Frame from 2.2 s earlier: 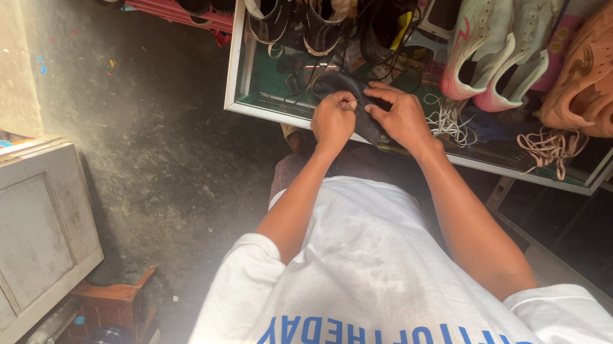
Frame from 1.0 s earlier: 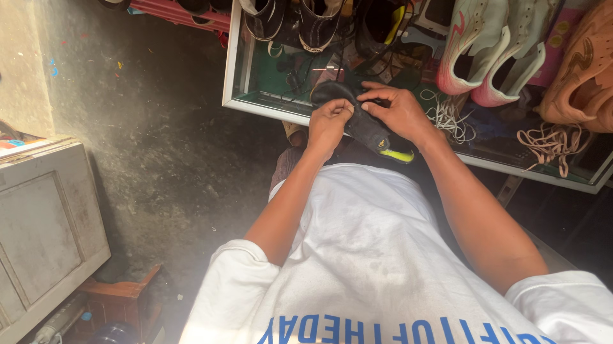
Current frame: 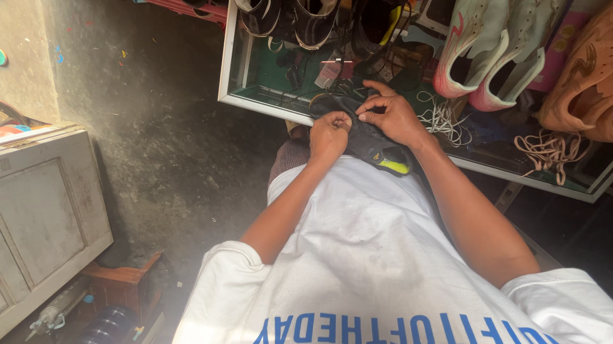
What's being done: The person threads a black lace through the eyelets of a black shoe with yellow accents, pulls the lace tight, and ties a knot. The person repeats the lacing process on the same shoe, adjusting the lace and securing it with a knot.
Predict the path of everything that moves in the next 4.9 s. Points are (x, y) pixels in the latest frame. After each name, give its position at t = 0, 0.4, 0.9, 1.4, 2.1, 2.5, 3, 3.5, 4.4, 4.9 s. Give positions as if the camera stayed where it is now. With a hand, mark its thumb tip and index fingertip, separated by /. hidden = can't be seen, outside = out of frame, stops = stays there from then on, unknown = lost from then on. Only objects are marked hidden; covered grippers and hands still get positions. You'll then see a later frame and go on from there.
black shoe with yellow accents: (360, 134) (363, 136) (357, 116) (353, 118) (353, 116) (352, 117) (354, 123) (355, 129) stops

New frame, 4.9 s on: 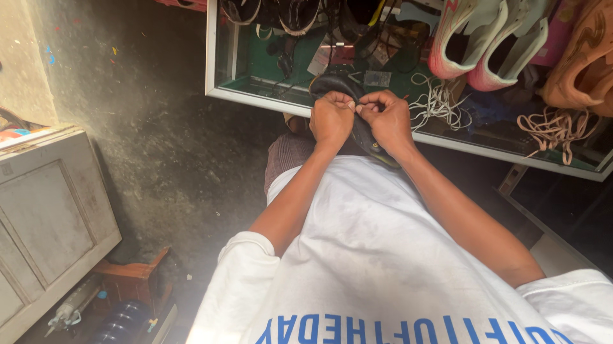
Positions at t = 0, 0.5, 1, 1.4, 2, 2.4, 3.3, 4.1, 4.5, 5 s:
black shoe with yellow accents: (358, 120) (356, 121) (355, 119) (356, 118) (358, 117) (358, 119) (362, 113) (372, 106) stops
left hand: (353, 104)/(351, 104) (353, 105)/(350, 106) (353, 106)/(352, 106) (353, 107)/(353, 107) (354, 107)/(354, 103) (354, 106)/(355, 102) (357, 95)/(357, 92) (362, 99)/(360, 96) (360, 96)/(359, 95) (354, 106)/(354, 105)
right hand: (358, 111)/(361, 105) (359, 110)/(362, 107) (358, 111)/(363, 108) (360, 114)/(366, 106) (364, 115)/(368, 103) (363, 116)/(363, 101) (368, 109)/(368, 99) (371, 155)/(371, 145) (405, 116)/(393, 109) (392, 103)/(374, 97)

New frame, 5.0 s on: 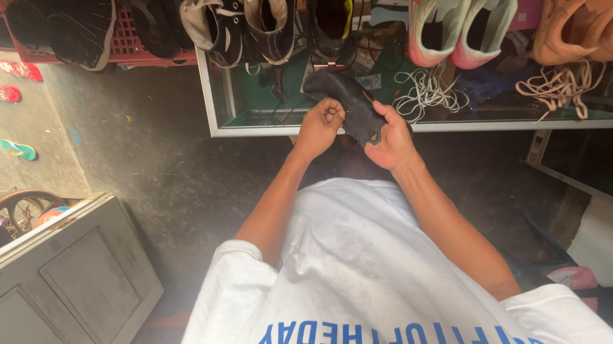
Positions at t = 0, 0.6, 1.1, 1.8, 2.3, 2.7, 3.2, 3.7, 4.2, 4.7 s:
black shoe with yellow accents: (356, 107) (350, 108) (341, 108) (340, 111) (339, 113) (338, 113) (338, 114) (336, 116) (336, 114) (335, 110)
black shoelace: (342, 114) (337, 114) (327, 110) (322, 109) (322, 110) (325, 114) (325, 115) (324, 116) (324, 112) (322, 110)
left hand: (343, 114)/(343, 114) (336, 112)/(337, 111) (325, 107)/(326, 108) (325, 109)/(319, 109) (324, 110)/(320, 111) (323, 110)/(324, 112) (321, 112)/(323, 115) (323, 114)/(324, 112) (321, 111)/(320, 113) (323, 107)/(322, 109)
right hand: (377, 104)/(359, 102) (371, 98)/(351, 102) (356, 101)/(339, 101) (351, 107)/(341, 106) (350, 107)/(342, 107) (351, 108)/(344, 108) (351, 110)/(344, 111) (351, 105)/(336, 106) (353, 103)/(337, 106) (338, 102)/(336, 108)

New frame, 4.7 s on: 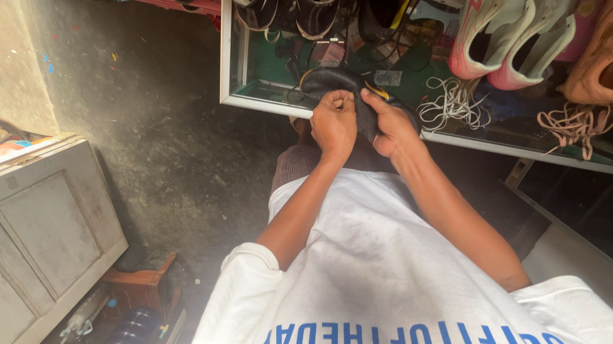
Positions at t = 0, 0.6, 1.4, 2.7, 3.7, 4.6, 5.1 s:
black shoe with yellow accents: (360, 99) (355, 96) (355, 96) (354, 95) (353, 95) (351, 91) (348, 94)
black shoelace: (349, 97) (342, 93) (340, 93) (342, 90) (340, 82) (338, 84) (336, 87)
left hand: (351, 93)/(348, 95) (345, 93)/(340, 91) (341, 100)/(337, 93) (344, 88)/(343, 85) (333, 90)/(340, 79) (337, 86)/(338, 81) (335, 87)/(335, 83)
right hand: (365, 91)/(361, 97) (365, 91)/(358, 93) (368, 91)/(363, 92) (359, 85)/(355, 85) (354, 88)/(353, 90) (355, 82)/(350, 83) (351, 84)/(350, 85)

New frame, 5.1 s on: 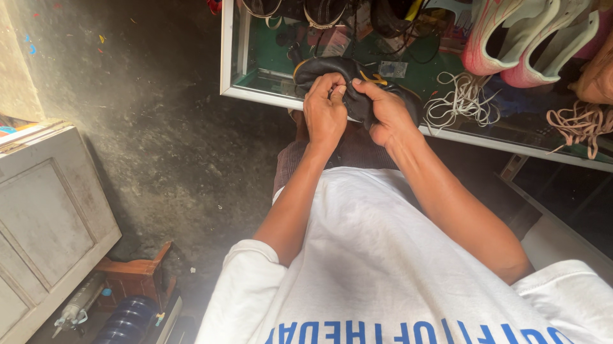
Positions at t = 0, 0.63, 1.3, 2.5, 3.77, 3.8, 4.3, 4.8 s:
black shoe with yellow accents: (354, 94) (354, 92) (371, 112) (417, 70) (417, 70) (417, 70) (420, 68) (418, 64)
black shoelace: (342, 87) (341, 85) (343, 93) (380, 122) (397, 83) (396, 83) (400, 84) (395, 86)
left hand: (342, 87)/(341, 83) (342, 84)/(342, 79) (341, 93)/(340, 87) (380, 91)/(380, 91) (400, 87)/(393, 87) (401, 86)/(393, 87) (399, 87)/(399, 84) (396, 89)/(394, 87)
right hand: (358, 84)/(356, 84) (361, 83)/(355, 85) (380, 105)/(384, 103) (417, 113)/(442, 97) (424, 99)/(437, 85) (423, 100)/(437, 85) (411, 100)/(431, 89) (402, 111)/(428, 95)

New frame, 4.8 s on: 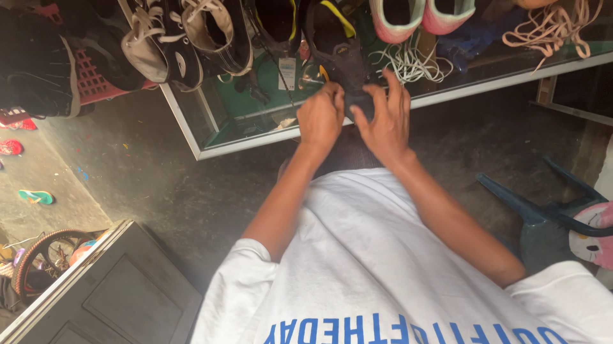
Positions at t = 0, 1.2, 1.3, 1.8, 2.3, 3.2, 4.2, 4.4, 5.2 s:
black shoe with yellow accents: (346, 63) (350, 71) (348, 74) (349, 85) (345, 93) (358, 92) (355, 68) (352, 66) (354, 62)
black shoelace: (340, 90) (346, 99) (346, 102) (349, 110) (348, 115) (360, 113) (368, 102) (367, 100) (365, 97)
left hand: (341, 93)/(340, 90) (348, 103)/(347, 97) (348, 103)/(347, 98) (348, 110)/(351, 108) (349, 116)/(352, 113) (360, 113)/(361, 110) (364, 100)/(366, 96) stops
right hand: (355, 109)/(369, 86) (360, 95)/(371, 80) (361, 95)/(370, 82) (363, 106)/(372, 88) (361, 113)/(368, 96) (372, 101)/(376, 79) (375, 110)/(376, 98) (375, 108)/(375, 98) (373, 105)/(372, 95)

